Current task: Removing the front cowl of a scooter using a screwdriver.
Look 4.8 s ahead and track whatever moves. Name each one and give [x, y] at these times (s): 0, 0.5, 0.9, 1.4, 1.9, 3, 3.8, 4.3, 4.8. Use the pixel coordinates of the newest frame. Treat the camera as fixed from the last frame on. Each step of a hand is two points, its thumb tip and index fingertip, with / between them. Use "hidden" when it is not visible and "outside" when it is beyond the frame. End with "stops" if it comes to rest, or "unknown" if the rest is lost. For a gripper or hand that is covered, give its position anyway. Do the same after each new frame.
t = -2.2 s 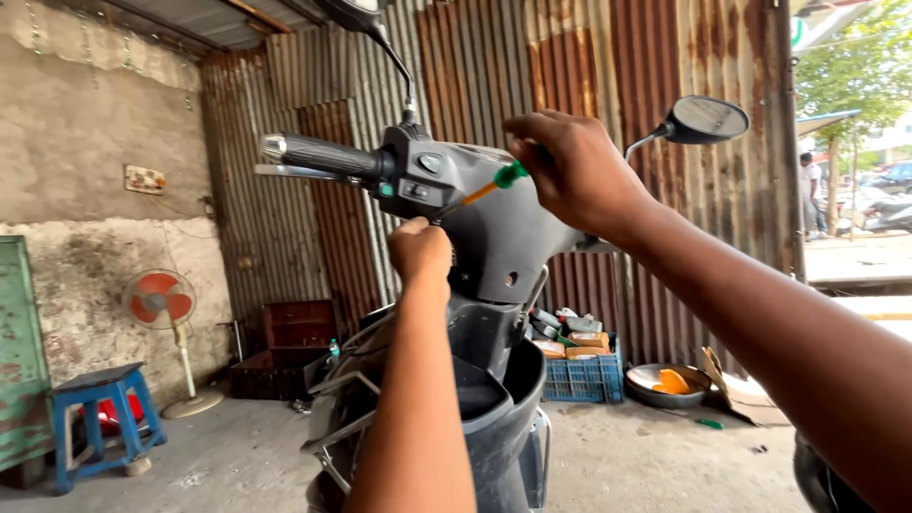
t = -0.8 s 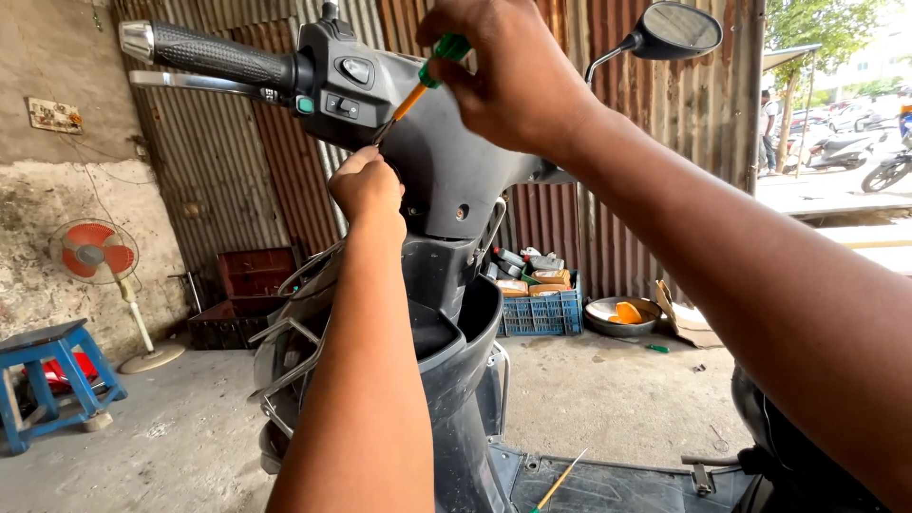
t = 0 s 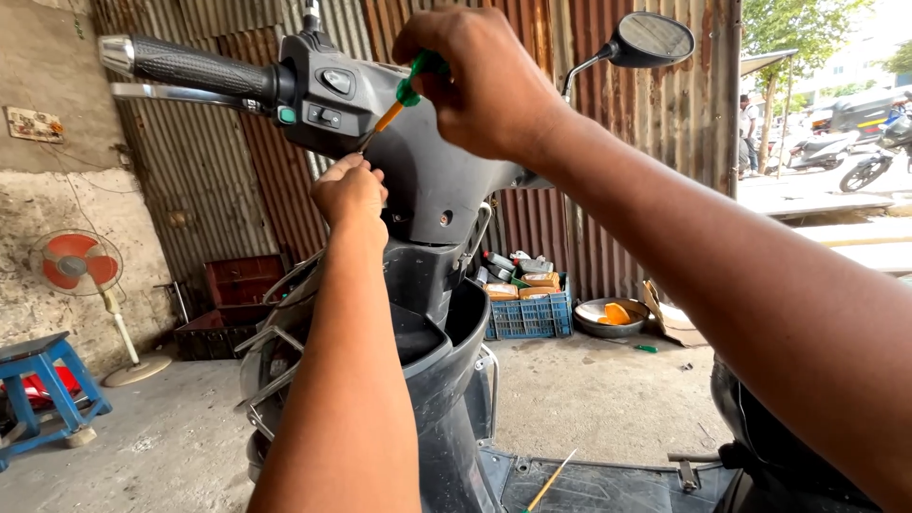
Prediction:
green-handled screwdriver with orange shaft: [406, 94] [520, 186] [573, 407] [507, 146] [466, 200] [438, 211] [458, 217] [458, 217] [463, 210]
left hand: [364, 173]/[366, 152] [456, 257]/[457, 261] outside [450, 217]/[455, 203] [430, 274]/[422, 224] [429, 259]/[397, 212] [430, 256]/[400, 217] stops
right hand: [429, 72]/[406, 57] [525, 157]/[526, 163] [566, 376]/[563, 381] [530, 119]/[535, 116] [480, 200]/[487, 188] [438, 200]/[449, 206] [471, 233]/[469, 230] [462, 219]/[478, 219] [463, 214]/[464, 189]

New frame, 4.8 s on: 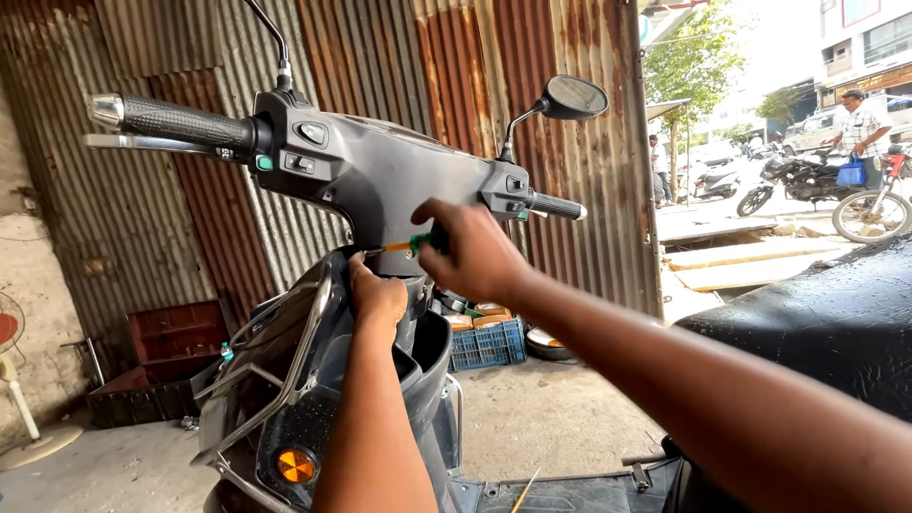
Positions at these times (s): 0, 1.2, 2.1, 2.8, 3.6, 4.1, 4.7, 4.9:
green-handled screwdriver with orange shaft: [419, 245] [393, 249] [383, 252] [395, 232] [386, 232] [372, 231] [381, 232] [382, 235]
left hand: [389, 287]/[361, 253] [391, 292]/[357, 252] [393, 276]/[357, 250] [376, 264]/[364, 254] [363, 257]/[358, 253] [360, 252]/[355, 252] stops
right hand: [419, 248]/[419, 227] [396, 260]/[389, 233] [412, 263]/[374, 229] [419, 234]/[384, 198] [397, 221]/[379, 206] [388, 233]/[366, 204] [389, 223]/[370, 188] [387, 231]/[376, 196]

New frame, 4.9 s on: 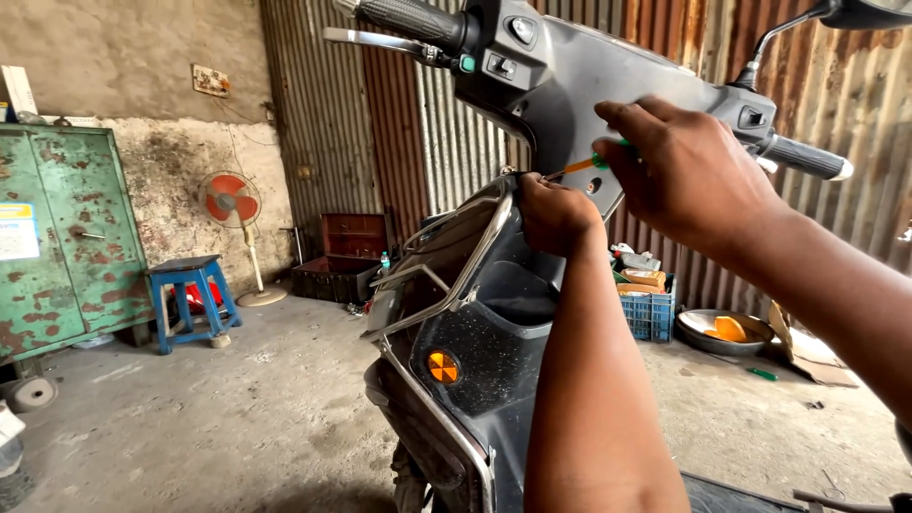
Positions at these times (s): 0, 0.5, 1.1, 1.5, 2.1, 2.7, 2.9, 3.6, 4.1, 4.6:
green-handled screwdriver with orange shaft: [600, 160] [604, 156] [608, 154] [679, 127] [722, 200] [780, 192] [795, 187] [764, 203] [758, 195] [727, 186]
left hand: [546, 180]/[536, 179] [547, 179]/[541, 179] [550, 181]/[543, 181] [552, 176]/[550, 182] [607, 399]/[597, 396] [643, 406]/[636, 404] [681, 256]/[698, 267] [636, 206]/[645, 204] [632, 201]/[640, 203] [642, 192]/[650, 195]
right hand: [608, 155]/[603, 111] [621, 150]/[610, 124] [631, 158]/[618, 138] [730, 119]/[706, 114] [779, 160]/[782, 148] [828, 163]/[839, 159] [834, 165]/[847, 163] [789, 215]/[771, 199] [783, 202]/[761, 190] [731, 196]/[765, 213]

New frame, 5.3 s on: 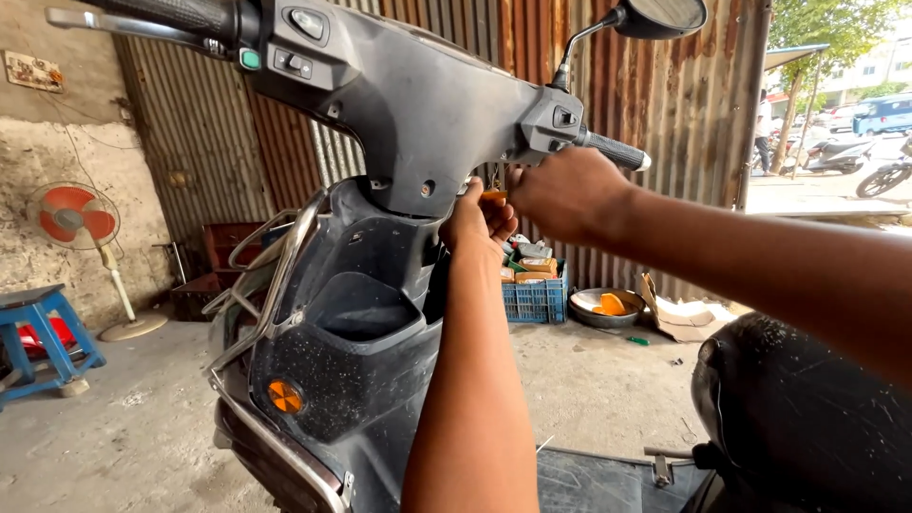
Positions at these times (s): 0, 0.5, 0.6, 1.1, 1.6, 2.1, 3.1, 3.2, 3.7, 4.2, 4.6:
green-handled screwdriver with orange shaft: [506, 197] [500, 192] [511, 196] [517, 188] [517, 170] [520, 173] [517, 163] [521, 162] [511, 160] [561, 156] [566, 200]
left hand: [475, 180]/[488, 195] [480, 175]/[491, 193] [481, 169]/[492, 189] [480, 174]/[492, 182] [481, 170]/[488, 172] [480, 172]/[486, 172] [464, 204]/[456, 191] [464, 203]/[458, 192] [461, 189]/[453, 190] [480, 190]/[466, 191] [494, 263]/[501, 260]
right hand: [531, 205]/[545, 193] [541, 215]/[544, 206] [525, 199]/[531, 197] [514, 193]/[510, 187] [510, 183]/[511, 173] [523, 152]/[541, 182] [537, 155]/[522, 130] [532, 156]/[525, 136] [536, 159]/[519, 140] [590, 151]/[575, 147] [586, 174]/[582, 159]

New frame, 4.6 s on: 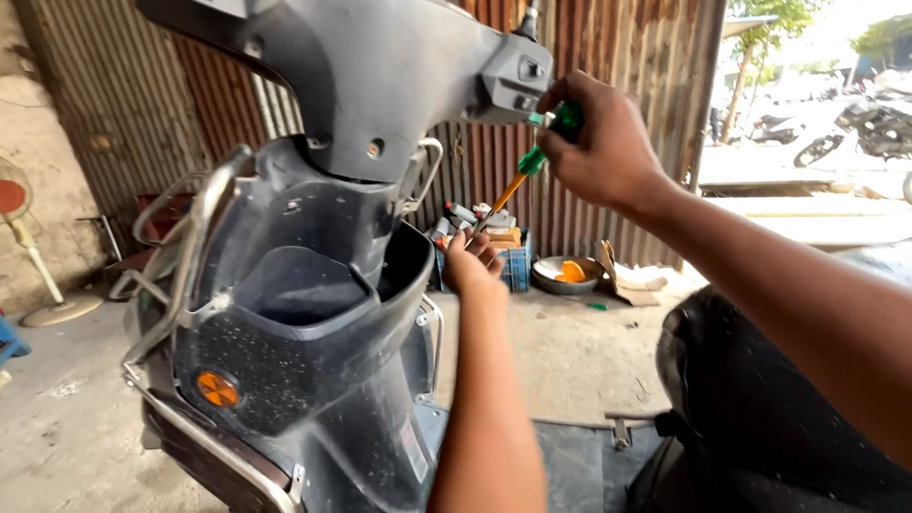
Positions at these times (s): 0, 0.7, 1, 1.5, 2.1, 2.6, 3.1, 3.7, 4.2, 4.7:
green-handled screwdriver with orange shaft: [530, 164] [578, 56] [590, 55] [563, 73] [545, 78] [527, 87] [540, 103] [554, 92] [566, 81] [563, 86]
left hand: [455, 235]/[462, 232] [468, 168]/[471, 168] [501, 144]/[505, 125] [512, 161]/[482, 110] [511, 159]/[478, 112] [482, 102]/[483, 106] [483, 103]/[484, 106] [495, 99]/[493, 102] [500, 100]/[481, 106] [497, 96]/[482, 100]
right hand: [551, 134]/[547, 117] outside [624, 12]/[631, 13] [575, 63]/[588, 55] [556, 67]/[563, 59] [531, 85]/[551, 95] [551, 103]/[562, 114] [543, 99]/[553, 103] [587, 60]/[586, 64] [600, 80]/[588, 91]

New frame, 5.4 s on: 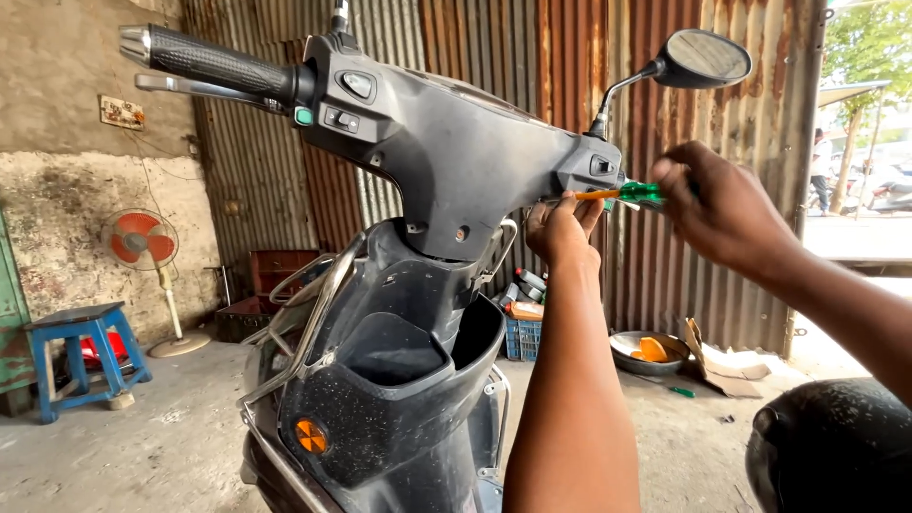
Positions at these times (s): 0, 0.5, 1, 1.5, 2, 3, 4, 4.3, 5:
green-handled screwdriver with orange shaft: [631, 192] [628, 184] [627, 186] [636, 187] [641, 189] [637, 211] [625, 199] [621, 205] [645, 202]
left hand: [569, 194]/[544, 202] [571, 192]/[545, 201] [569, 191]/[545, 202] [569, 194]/[543, 204] [568, 194]/[544, 205] [564, 196]/[546, 201] [545, 190]/[551, 210] [542, 191]/[547, 211] [552, 205]/[561, 214]
right hand: [656, 175]/[662, 177] [652, 182]/[653, 172] [652, 179]/[656, 169] [661, 180]/[667, 167] [669, 168]/[676, 169] [666, 205]/[667, 212] [641, 203]/[643, 188] [641, 208]/[642, 200] [665, 195]/[670, 197]

